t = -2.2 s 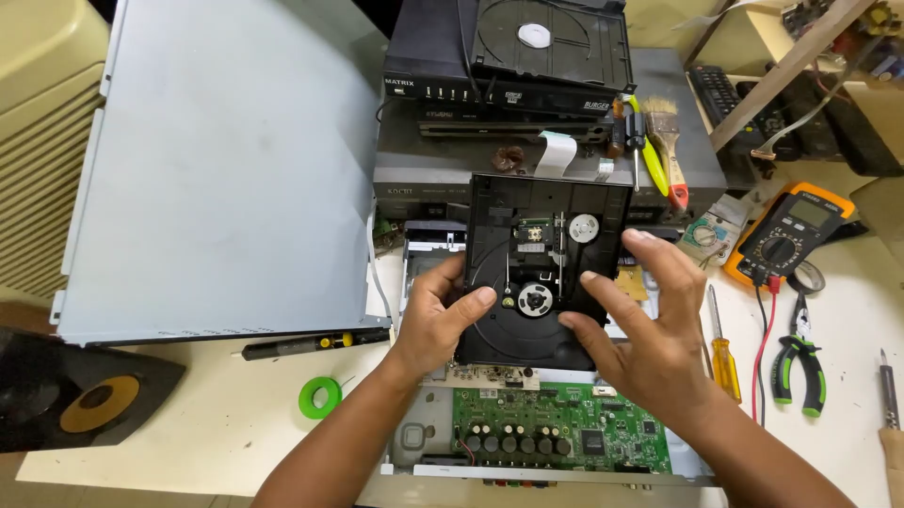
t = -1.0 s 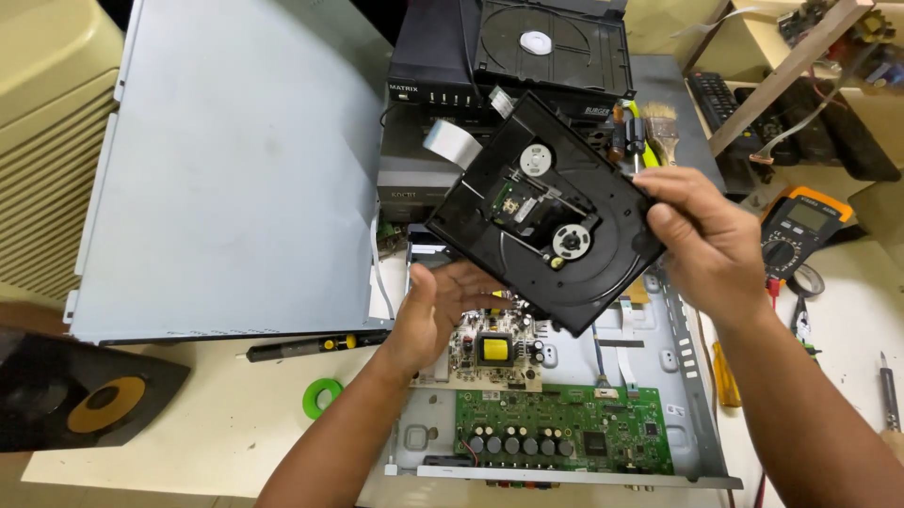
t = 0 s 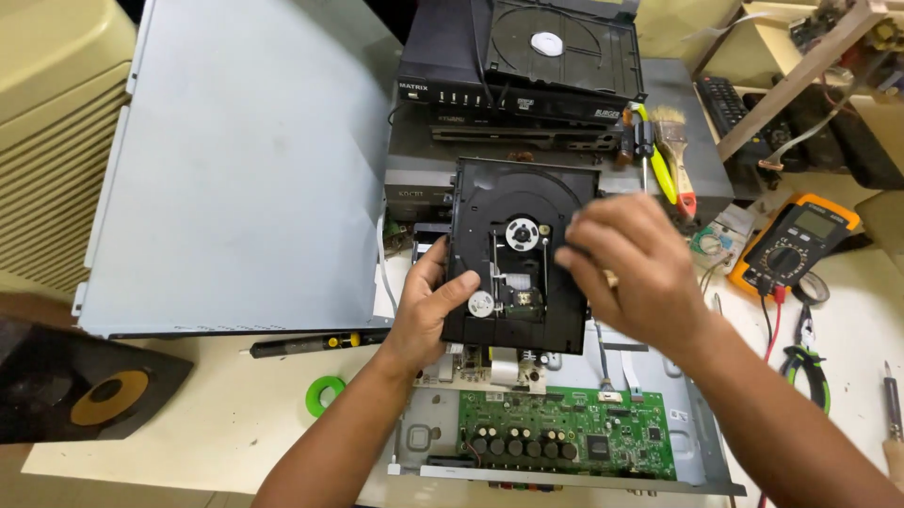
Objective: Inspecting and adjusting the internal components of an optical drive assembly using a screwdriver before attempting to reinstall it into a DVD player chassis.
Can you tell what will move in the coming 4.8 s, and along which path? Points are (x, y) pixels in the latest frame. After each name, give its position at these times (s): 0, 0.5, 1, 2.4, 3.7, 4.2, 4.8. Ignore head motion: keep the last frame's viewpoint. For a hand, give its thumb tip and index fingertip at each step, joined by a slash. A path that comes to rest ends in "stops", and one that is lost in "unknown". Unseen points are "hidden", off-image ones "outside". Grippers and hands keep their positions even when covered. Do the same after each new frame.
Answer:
black optical drive assembly: (521, 257) (519, 258) (522, 261) (519, 280) (512, 267) (527, 264) (502, 253)
left hand: (474, 272)/(482, 237) (450, 260)/(468, 235) (454, 260)/(472, 233) (438, 260)/(476, 258) (428, 297)/(427, 246) (443, 302)/(453, 243) (464, 283)/(487, 255)
right hand: (560, 258)/(562, 242) (530, 300)/(531, 290) (536, 289)/(533, 276) (549, 357)/(554, 319) (544, 348)/(565, 296) (541, 326)/(572, 288) (547, 332)/(550, 245)

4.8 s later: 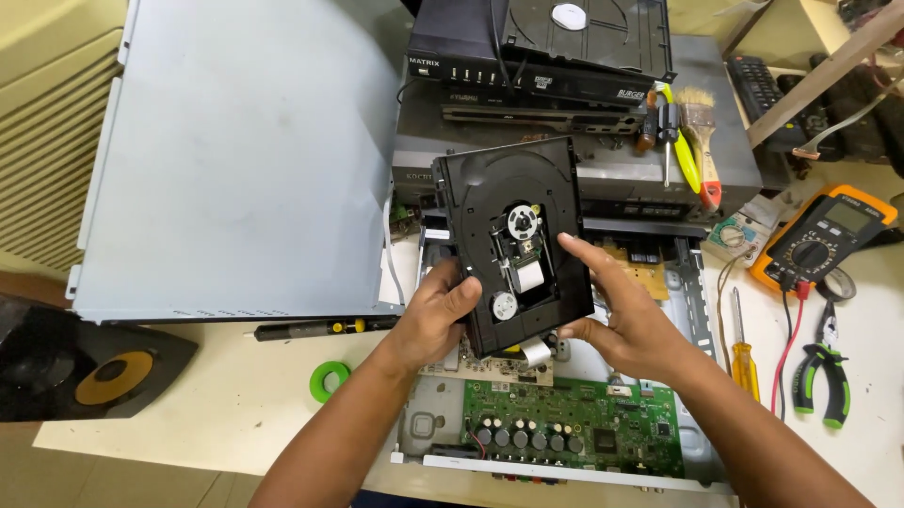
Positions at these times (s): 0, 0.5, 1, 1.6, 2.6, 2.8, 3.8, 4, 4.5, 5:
black optical drive assembly: (514, 244) (512, 234) (529, 250) (531, 251) (515, 250) (510, 244) (515, 251) (512, 251) (511, 251) (523, 246)
left hand: (474, 274)/(498, 246) (490, 291)/(497, 248) (515, 311)/(519, 257) (516, 307)/(519, 257) (476, 264)/(491, 252) (463, 263)/(480, 245) (472, 262)/(486, 252) (463, 263)/(484, 247) (447, 281)/(485, 253) (462, 276)/(473, 243)
right hand: (559, 327)/(566, 236) (575, 301)/(585, 245) (573, 282)/(588, 252) (578, 286)/(585, 252) (564, 325)/(555, 295) (558, 320)/(554, 296) (553, 337)/(563, 301) (551, 333)/(563, 300) (549, 344)/(558, 317) (553, 339)/(566, 319)

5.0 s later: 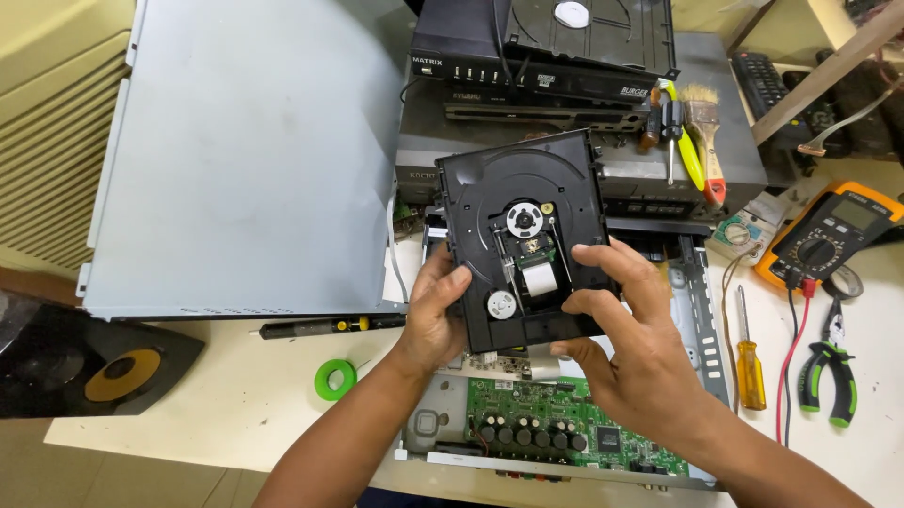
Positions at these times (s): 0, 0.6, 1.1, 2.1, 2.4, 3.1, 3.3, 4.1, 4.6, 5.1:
left hand: (465, 272)/(476, 239) (471, 254)/(473, 210) (466, 256)/(469, 212) (473, 254)/(471, 208) (470, 254)/(467, 212) (462, 250)/(462, 220) (461, 247)/(465, 222) (477, 272)/(462, 210) (472, 275)/(459, 209) (470, 283)/(453, 217)
right hand: (556, 335)/(569, 314) (563, 329)/(572, 309) (569, 334)/(573, 315) (562, 334)/(570, 307) (556, 329)/(567, 303) (557, 310)/(569, 284) (555, 308)/(569, 283) (554, 339)/(567, 308) (551, 343)/(564, 312) (551, 345)/(563, 317)

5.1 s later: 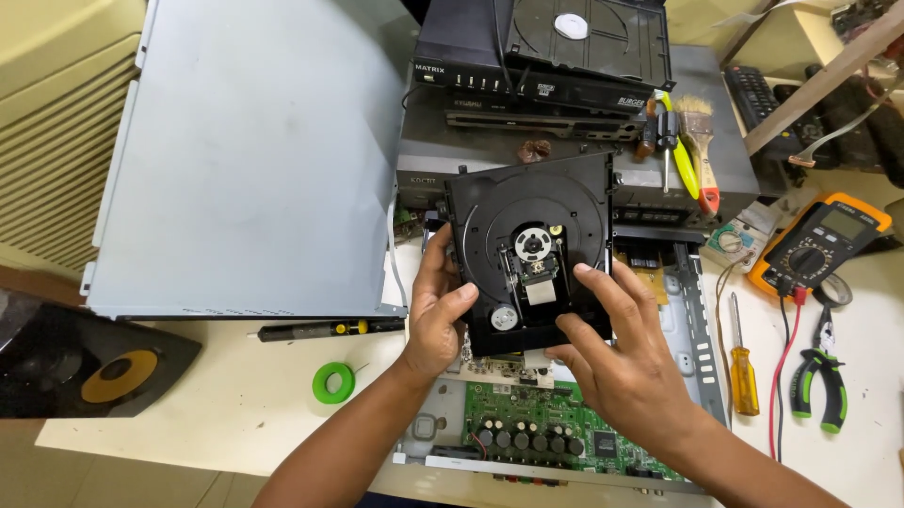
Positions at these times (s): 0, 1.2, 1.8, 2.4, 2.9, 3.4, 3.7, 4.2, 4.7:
black optical drive assembly: (533, 255) (532, 288) (523, 314) (524, 320) (522, 321) (523, 299) (537, 296) (541, 301) (543, 300)
left hand: (470, 288)/(453, 223) (456, 277)/(444, 223) (438, 286)/(429, 246) (440, 264)/(450, 231) (443, 267)/(436, 250) (440, 261)/(443, 217) (447, 278)/(439, 220) (455, 298)/(447, 238) (456, 312)/(446, 251)
right hand: (549, 350)/(562, 323) (552, 366)/(561, 349) (604, 327)/(640, 281) (619, 307)/(634, 290) (625, 302)/(635, 288) (600, 308)/(615, 267) (626, 274)/(640, 257) (639, 274)/(639, 245) (643, 288)/(649, 258)

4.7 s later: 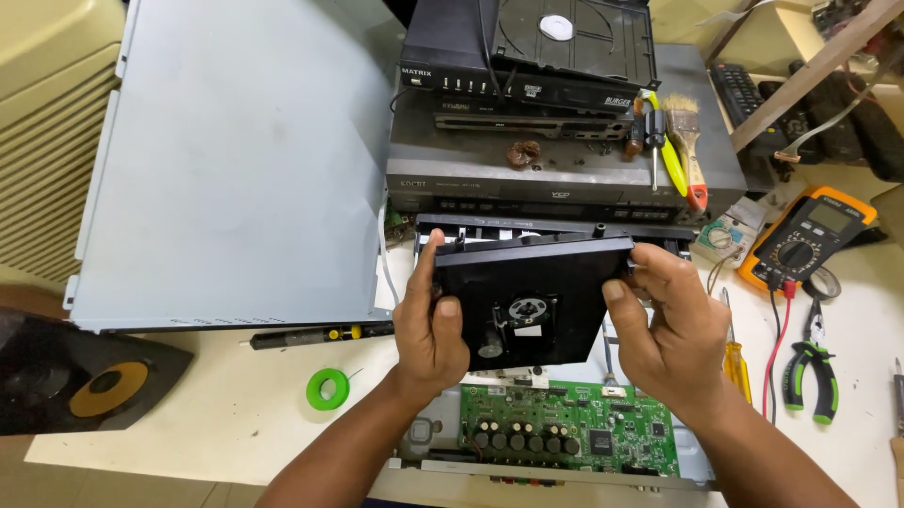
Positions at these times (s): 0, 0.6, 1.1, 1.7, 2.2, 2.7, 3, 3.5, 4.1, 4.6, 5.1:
black optical drive assembly: (531, 302) (538, 305) (539, 316) (563, 329) (601, 324) (578, 312) (576, 314) (572, 312) (574, 305) (571, 330) (535, 294)
left hand: (445, 316)/(433, 255) (455, 334)/(446, 269) (497, 344)/(467, 297) (492, 351)/(552, 226) (583, 344)/(563, 219) (561, 316)/(538, 286) (546, 314)/(521, 304) (541, 304)/(520, 311) (547, 331)/(538, 306) (547, 354)/(541, 306) (517, 319)/(499, 277)
right hand: (629, 287)/(634, 257) (637, 293)/(644, 261) (589, 320)/(615, 286) (643, 295)/(601, 285) (640, 292)/(634, 237) (676, 305)/(660, 262) (672, 306)/(653, 260) (660, 284)/(640, 251) (670, 294)/(649, 261) (660, 379)/(672, 315) (689, 220)/(699, 198)

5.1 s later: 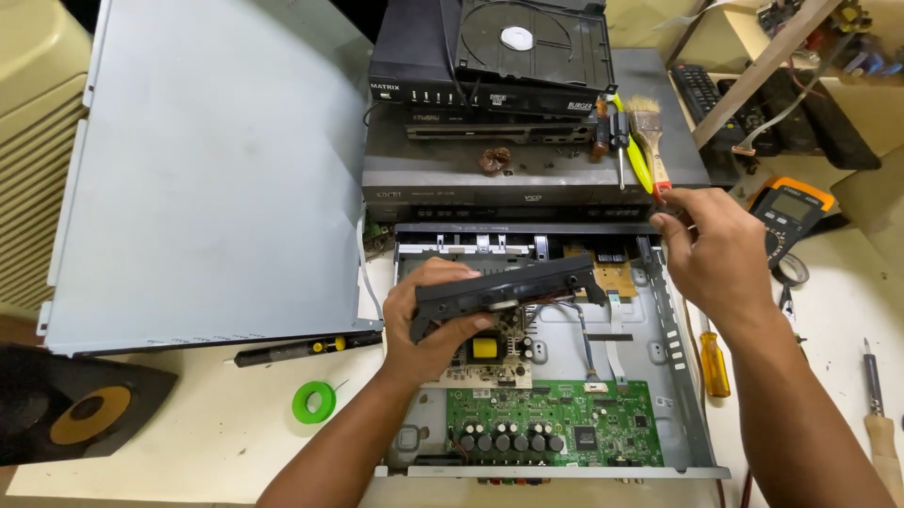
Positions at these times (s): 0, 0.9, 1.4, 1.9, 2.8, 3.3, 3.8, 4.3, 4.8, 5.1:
black optical drive assembly: (506, 294) (523, 325) (518, 326) (524, 321) (519, 307) (500, 303) (492, 300) (504, 301) stops
yellow-handled screwdriver: (710, 344) (710, 344) (710, 344) (714, 346) (696, 374) (571, 321) (530, 318) (476, 418) (442, 430) (425, 442)
left hand: (490, 320)/(470, 279) (509, 352)/(490, 303) (500, 347)/(484, 307) (502, 347)/(486, 300) (496, 328)/(477, 271) (487, 324)/(477, 271) (486, 321)/(477, 269) (478, 318)/(471, 261) (474, 312)/(465, 255) (471, 311)/(462, 256)
right hand: (655, 215)/(663, 194) (654, 213)/(661, 188) (731, 309)/(730, 312) (705, 332)/(713, 297) (622, 357)/(624, 325) (524, 323)/(521, 292) (487, 314)/(482, 292) (453, 347)/(469, 337) (440, 358)/(462, 346) (432, 369)/(461, 359)

